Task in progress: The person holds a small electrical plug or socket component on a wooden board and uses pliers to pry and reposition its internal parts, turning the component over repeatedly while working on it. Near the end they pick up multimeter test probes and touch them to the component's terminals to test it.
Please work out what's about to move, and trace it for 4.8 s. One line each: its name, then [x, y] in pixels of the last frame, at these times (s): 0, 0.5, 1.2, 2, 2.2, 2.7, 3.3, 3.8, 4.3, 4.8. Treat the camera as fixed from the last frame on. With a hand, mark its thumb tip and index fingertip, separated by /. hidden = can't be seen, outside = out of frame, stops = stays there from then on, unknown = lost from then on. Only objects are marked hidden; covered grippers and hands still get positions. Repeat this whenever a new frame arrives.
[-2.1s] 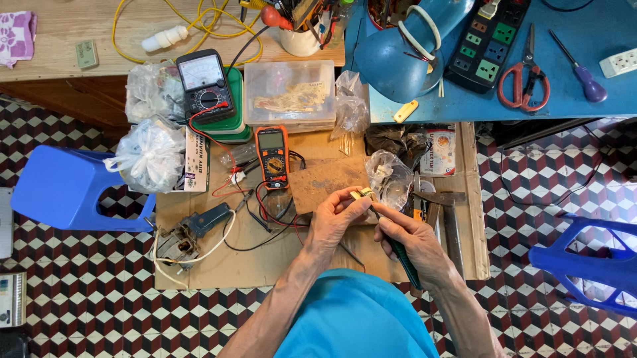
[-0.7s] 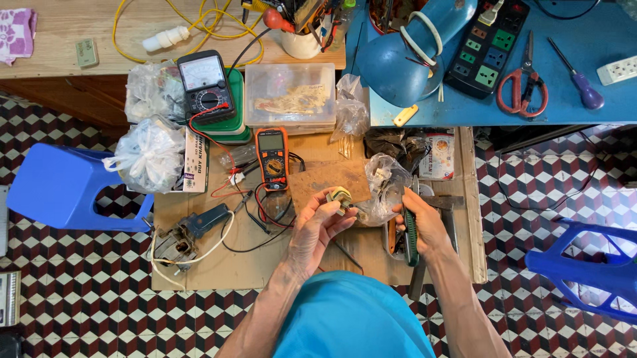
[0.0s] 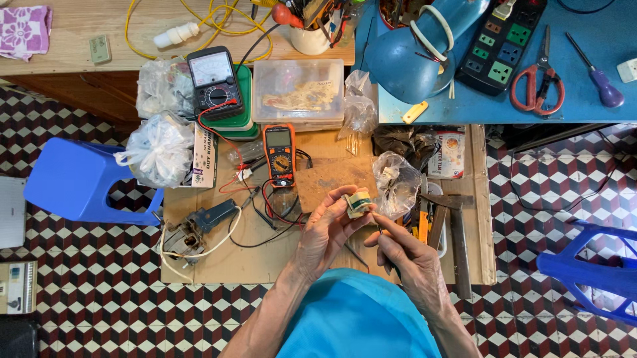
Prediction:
small yellow transformer bobbin with green tape: [358, 203] [357, 208] [361, 207] [366, 210] [365, 209] [367, 209] [367, 209] [372, 213] [371, 214] [363, 211]
green-handled utility knife: [390, 251] [379, 256] [383, 261] [386, 264] [386, 264] [386, 264] [385, 266] [385, 264] [389, 265] [393, 263]
left hand: [340, 200]/[355, 190] [339, 203]/[354, 192] [346, 203]/[358, 195] [354, 205]/[362, 200] [354, 205]/[363, 200] [355, 205]/[364, 200] [356, 206]/[364, 201] [361, 209]/[370, 205] [360, 210]/[367, 204] [348, 205]/[360, 204]
right hand: [385, 241]/[376, 216] [364, 256]/[356, 231] [377, 238]/[367, 215] [382, 235]/[373, 215] [382, 235]/[372, 215] [384, 235]/[374, 214] [383, 235]/[374, 215] [380, 236]/[374, 218] [385, 235]/[378, 217] [384, 240]/[374, 219]

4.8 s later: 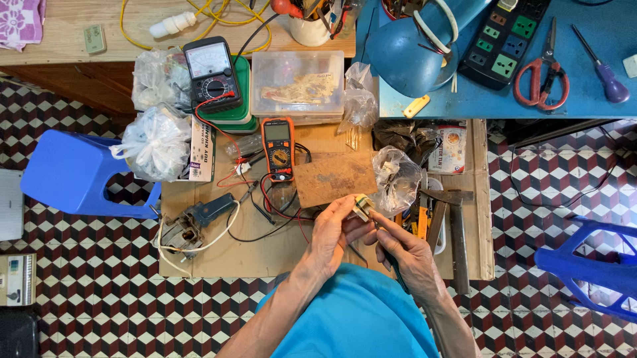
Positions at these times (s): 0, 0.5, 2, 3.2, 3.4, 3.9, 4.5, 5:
small yellow transformer bobbin with green tape: [362, 206] [351, 201] [365, 199] [365, 199] [365, 199] [362, 202] [363, 199] [352, 193]
green-handled utility knife: [392, 259] [410, 224] [391, 258] [388, 245] [390, 258] [385, 246] [379, 242] [373, 240]
left hand: [347, 200]/[359, 199] [337, 197]/[347, 192] [362, 204]/[364, 190] [367, 209]/[366, 189] [361, 204]/[363, 189] [350, 193]/[359, 191] [346, 196]/[361, 191] [333, 193]/[354, 185]
right hand: [383, 235]/[373, 214] [408, 190]/[401, 177] [383, 223]/[374, 204] [375, 225]/[376, 201] [380, 222]/[372, 203] [372, 227]/[368, 196] [370, 225]/[371, 193] [365, 231]/[368, 193]

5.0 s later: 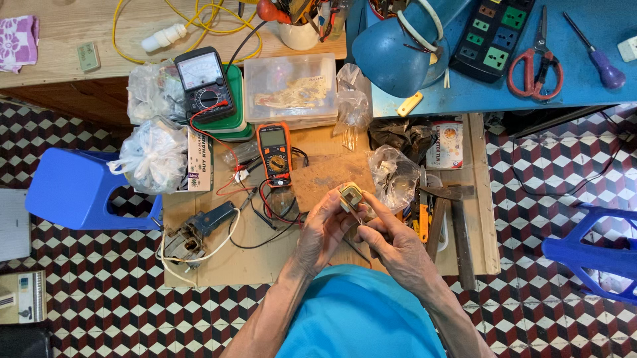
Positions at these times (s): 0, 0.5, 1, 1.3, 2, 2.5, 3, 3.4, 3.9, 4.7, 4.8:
small yellow transformer bobbin with green tape: [350, 195] [349, 198] [350, 199] [351, 200] [354, 203] [361, 199] [360, 196] [364, 200] [372, 202] [365, 197] [363, 193]
green-handled utility knife: [373, 241] [372, 242] [371, 242] [371, 241] [380, 234] [376, 242] [382, 226] [387, 251] [394, 253] stops
left hand: [331, 196]/[351, 187] [329, 193]/[354, 185] [329, 194]/[357, 184] [330, 195]/[356, 186] [334, 193]/[361, 195] [347, 195]/[355, 183] [344, 187]/[362, 192] [355, 190]/[368, 197] [365, 188]/[375, 199] [355, 184]/[368, 196] [351, 181]/[363, 192]
right hand: [365, 232]/[366, 194] [366, 233]/[373, 195] [362, 233]/[367, 193] [362, 233]/[366, 197] [362, 233]/[367, 198] [369, 224]/[371, 196] [364, 220]/[368, 191] [380, 216]/[373, 202] [389, 218]/[384, 199] [384, 211]/[375, 193] [386, 214]/[377, 197]

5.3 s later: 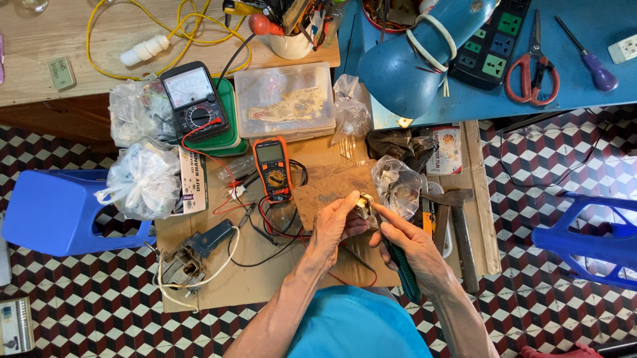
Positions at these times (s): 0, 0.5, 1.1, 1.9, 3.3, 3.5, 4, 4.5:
small yellow transformer bobbin with green tape: [363, 204] [364, 204] [359, 203] [358, 204] [359, 202] [360, 201] [361, 206] [379, 217]
green-handled utility knife: [400, 263] [398, 262] [393, 260] [391, 260] [394, 253] [397, 253] [415, 243] [408, 232]
left hand: [353, 195]/[363, 204] [354, 198]/[363, 204] [350, 197]/[361, 202] [347, 193]/[358, 204] [349, 192]/[361, 201] [349, 192]/[360, 200] [354, 204]/[353, 197] [382, 230]/[377, 204]
right hand: [387, 227]/[377, 206] [386, 226]/[375, 208] [381, 224]/[368, 210] [376, 224]/[366, 208] [378, 222]/[369, 206] [383, 223]/[373, 209] [414, 211]/[409, 199] [388, 222]/[390, 219]

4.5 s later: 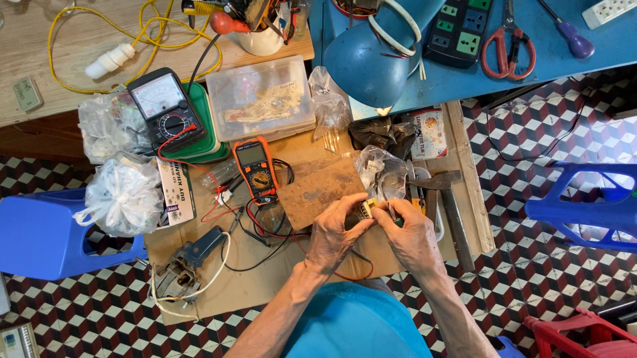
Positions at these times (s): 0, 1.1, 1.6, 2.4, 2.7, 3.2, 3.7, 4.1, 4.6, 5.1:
small yellow transformer bobbin with green tape: [367, 209] [351, 215] [341, 215] [339, 197] [342, 191] [346, 190] [345, 196] stops
green-handled utility knife: [398, 221] [393, 241] [404, 240] [385, 212] [377, 207] [384, 218] [384, 221] stops
left hand: [372, 221]/[363, 196] [365, 227]/[355, 208] [352, 224]/[342, 205] [324, 203]/[332, 182] [326, 196]/[335, 180] [334, 198]/[338, 179] [329, 194]/[340, 183] [326, 193]/[341, 184] [324, 192]/[344, 187] [323, 192]/[340, 192]
right hand: [377, 212]/[379, 210] [369, 211]/[368, 220] [380, 209]/[378, 220] [359, 219]/[361, 187] [347, 209]/[349, 181] [362, 198]/[357, 187] [364, 191]/[356, 193] [364, 194]/[356, 197] [360, 199]/[355, 196] [359, 202]/[352, 195]

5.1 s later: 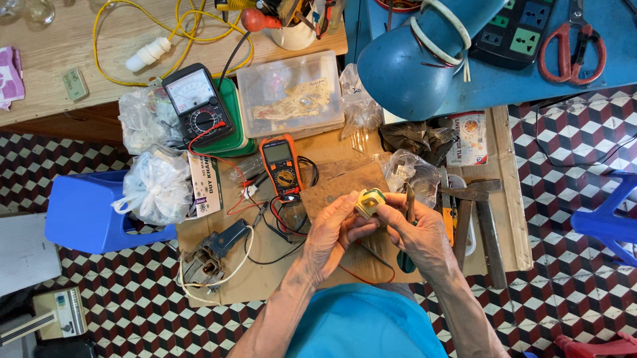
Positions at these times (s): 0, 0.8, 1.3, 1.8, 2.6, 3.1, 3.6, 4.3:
small yellow transformer bobbin with green tape: [370, 202] [375, 201] [365, 184] [375, 166] [382, 156] [382, 160] [389, 160] [391, 162]
green-handled utility knife: [408, 235] [409, 239] [416, 244] [418, 252] [407, 198] [408, 198] [407, 204] [406, 209]
left hand: [348, 197]/[365, 197] [356, 205]/[367, 195] [354, 194]/[353, 178] [370, 181]/[371, 158] [390, 169]/[377, 145] [374, 169]/[370, 150] [396, 174]/[379, 152] [385, 180]/[381, 152]
right hand: [385, 209]/[379, 200] [393, 210]/[383, 196] [398, 211]/[396, 194] [419, 207]/[402, 205] [403, 153]/[387, 161] [398, 157]/[384, 159] [407, 159]/[387, 166] [405, 164]/[388, 173]

